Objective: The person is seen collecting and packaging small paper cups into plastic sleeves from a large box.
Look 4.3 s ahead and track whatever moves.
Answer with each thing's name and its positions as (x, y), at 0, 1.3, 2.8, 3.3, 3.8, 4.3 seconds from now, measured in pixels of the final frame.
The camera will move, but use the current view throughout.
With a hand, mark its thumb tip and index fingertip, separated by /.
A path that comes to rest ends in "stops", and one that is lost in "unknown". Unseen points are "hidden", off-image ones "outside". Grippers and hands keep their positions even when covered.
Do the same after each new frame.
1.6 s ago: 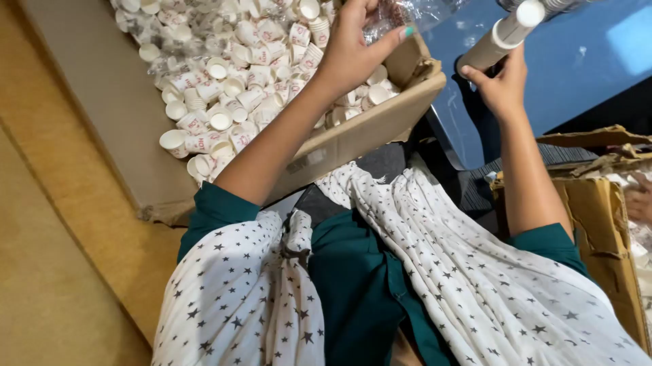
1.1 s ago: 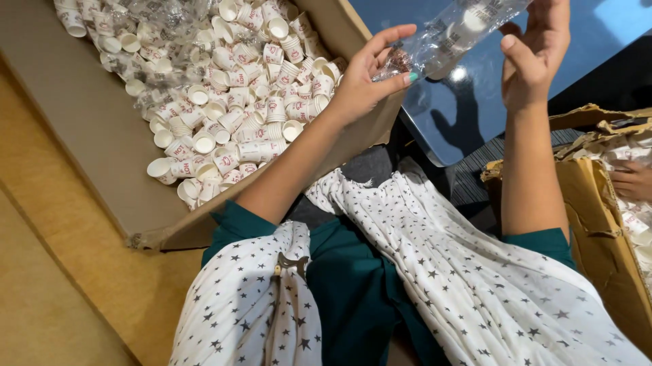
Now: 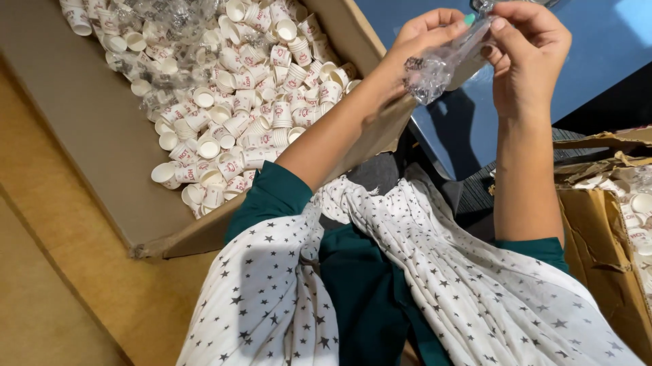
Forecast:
tall stack of white paper cups: (466, 61) (466, 61) (481, 48) (527, 32) (458, 103) (483, 52)
clear plastic sleeve: (448, 59) (490, 19) (480, 40) (525, 23) (446, 108) (476, 60)
left hand: (458, 22)/(470, 20) (456, 41)/(467, 22) (445, 48)/(445, 45) (475, 49)/(487, 21) (460, 66)/(486, 24) (482, 9)/outside
right hand: (499, 19)/(501, 9) (505, 38)/(508, 14) (486, 53)/(483, 52) (527, 51)/(516, 27) (515, 55)/(500, 56) (525, 32)/(539, 26)

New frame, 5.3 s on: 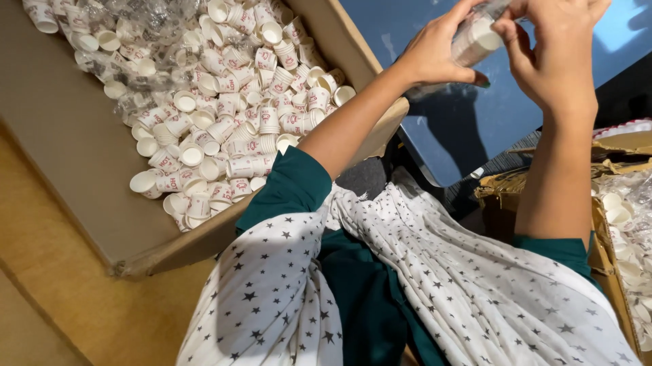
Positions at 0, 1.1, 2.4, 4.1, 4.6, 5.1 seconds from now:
left hand: (484, 81)/outside (480, 58)/(470, 15) (469, 39)/(464, 27) outside/(417, 8) unknown
right hand: (525, 31)/(525, 29) (495, 44)/(496, 38) (490, 55)/(506, 29) (449, 30)/(494, 7) unknown

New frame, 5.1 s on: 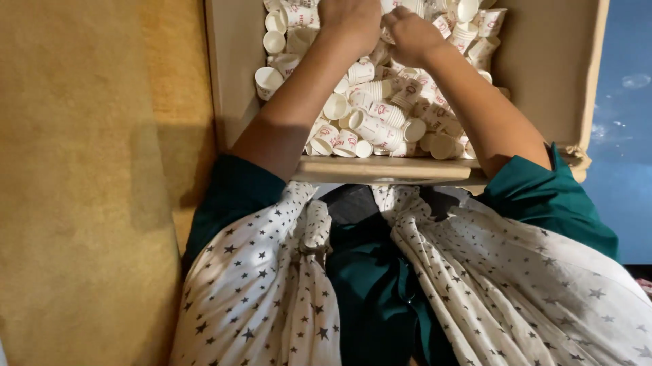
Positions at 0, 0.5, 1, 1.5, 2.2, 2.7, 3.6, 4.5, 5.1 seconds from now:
growing stack of red-printed paper cups: hidden hidden (375, 65) (385, 38) outside outside outside outside outside
left hand: (372, 24)/(368, 11) (365, 46)/(366, 36) (360, 73)/(355, 65) (379, 58)/(382, 45) outside outside outside outside outside
right hand: (388, 45)/(383, 22) (403, 61)/(400, 33) (391, 78)/(391, 56) (407, 57)/(408, 29) outside outside (393, 95)/(374, 83) outside outside

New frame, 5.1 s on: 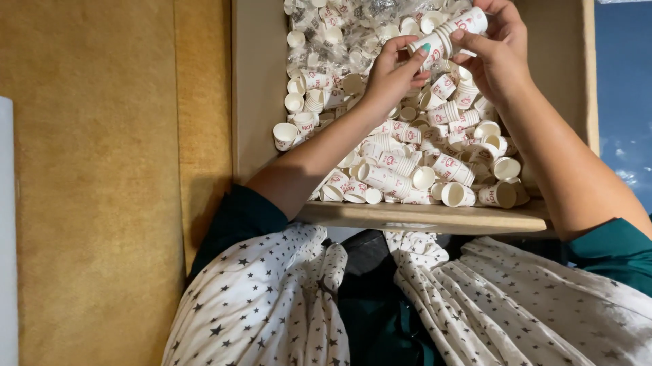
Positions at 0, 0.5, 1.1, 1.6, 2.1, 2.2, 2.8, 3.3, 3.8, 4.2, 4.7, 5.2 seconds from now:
growing stack of red-printed paper cups: (429, 49) (430, 49) (437, 44) (424, 45) (419, 49) (422, 49) (422, 51) (423, 54) (424, 58) (421, 51) (423, 58) (431, 64)
left hand: (422, 51)/(416, 39) (425, 54)/(418, 38) (424, 55)/(416, 36) (425, 50)/(417, 39) (424, 45)/(414, 31) (428, 46)/(417, 32) (422, 50)/(414, 42) (421, 47)/(418, 44) (423, 49)/(422, 51) (424, 45)/(422, 41) (427, 49)/(425, 44) (430, 58)/(430, 52)
right hand: (458, 33)/(477, 6) (467, 36)/(470, 14) (467, 38)/(462, 33) (459, 37)/(452, 37) (450, 110)/(455, 96) (450, 102)/(451, 92) (458, 76)/(459, 65) (475, 36)/(468, 37) (455, 41)/(454, 27) (438, 68)/(433, 60) (422, 87)/(444, 53) (471, 40)/(468, 50)

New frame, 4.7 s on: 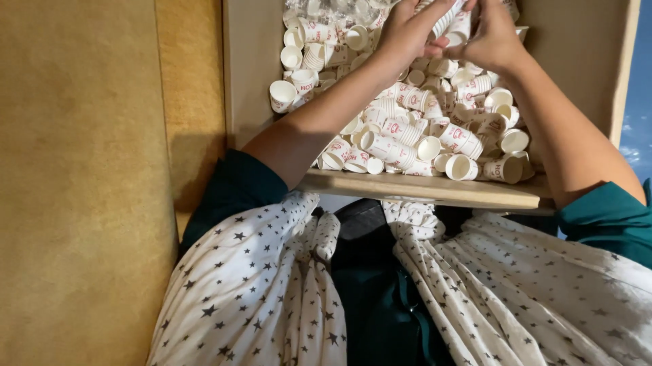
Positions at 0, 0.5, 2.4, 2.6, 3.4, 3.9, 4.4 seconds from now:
growing stack of red-printed paper cups: (441, 14) (450, 22) (440, 44) (444, 30) (452, 34) stops
left hand: (448, 3)/outside (451, 14)/(450, 7) (456, 10)/(447, 30) (449, 5)/(445, 31) (458, 3)/(452, 24) (455, 3)/(453, 24) (459, 2)/(457, 25)
right hand: (437, 50)/(465, 9) outside/(492, 6) unknown

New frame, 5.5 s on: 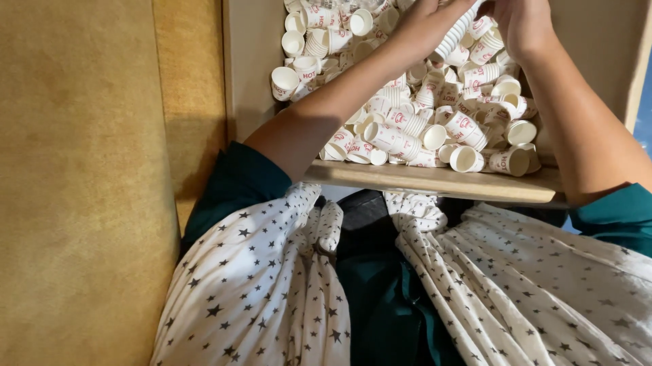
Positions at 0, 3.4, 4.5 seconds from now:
growing stack of red-printed paper cups: (458, 26) (451, 32) (446, 35)
left hand: outside/(469, 10) (472, 14)/outside (464, 9)/outside
right hand: outside/(510, 5) outside (466, 60)/(467, 44)

